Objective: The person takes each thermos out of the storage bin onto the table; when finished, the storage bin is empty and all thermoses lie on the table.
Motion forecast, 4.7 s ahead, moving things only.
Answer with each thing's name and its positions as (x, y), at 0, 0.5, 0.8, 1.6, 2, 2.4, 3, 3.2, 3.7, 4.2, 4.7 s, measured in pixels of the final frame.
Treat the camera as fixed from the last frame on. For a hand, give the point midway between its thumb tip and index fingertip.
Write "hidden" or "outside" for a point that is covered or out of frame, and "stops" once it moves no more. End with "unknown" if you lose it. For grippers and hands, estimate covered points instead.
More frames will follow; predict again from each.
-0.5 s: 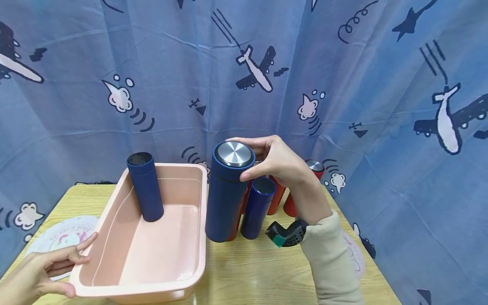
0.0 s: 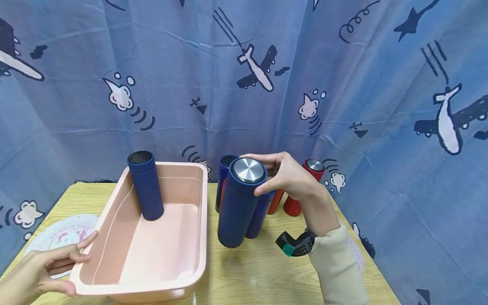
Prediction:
matte navy thermos with silver lid: (240, 202) (244, 214) (250, 218) (270, 219) (279, 220) (286, 218) (288, 212) (288, 210) (283, 207) stops
right hand: (255, 173) (260, 185) (265, 190) (289, 196) (297, 196) (303, 195) (305, 195) (304, 194) (300, 190) (300, 190) (304, 187)

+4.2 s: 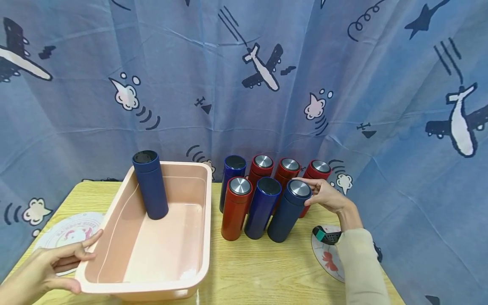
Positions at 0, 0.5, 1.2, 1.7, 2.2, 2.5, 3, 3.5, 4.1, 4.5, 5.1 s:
right hand: (305, 191) (310, 189) (331, 185) (320, 184) (282, 172) (254, 163) (214, 153) (183, 155) (170, 156) (166, 155) (160, 158)

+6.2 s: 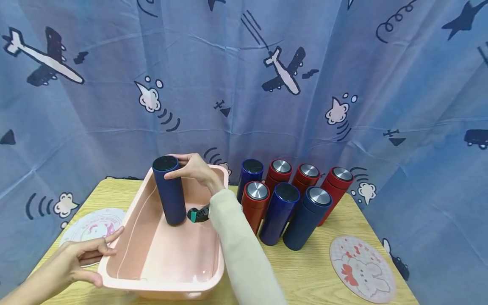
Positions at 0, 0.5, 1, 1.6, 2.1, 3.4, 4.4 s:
matte navy thermos with black lid: (171, 191) (170, 178) (183, 175) (203, 171) (229, 175) (264, 209) (260, 232)
right hand: (175, 166) (176, 154) (189, 149) (211, 140) (241, 142) (281, 180) (276, 210)

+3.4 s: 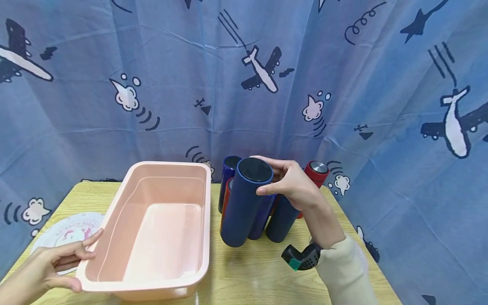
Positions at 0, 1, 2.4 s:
matte navy thermos with black lid: (244, 202) (242, 225) hidden
right hand: (260, 174) (257, 203) unknown

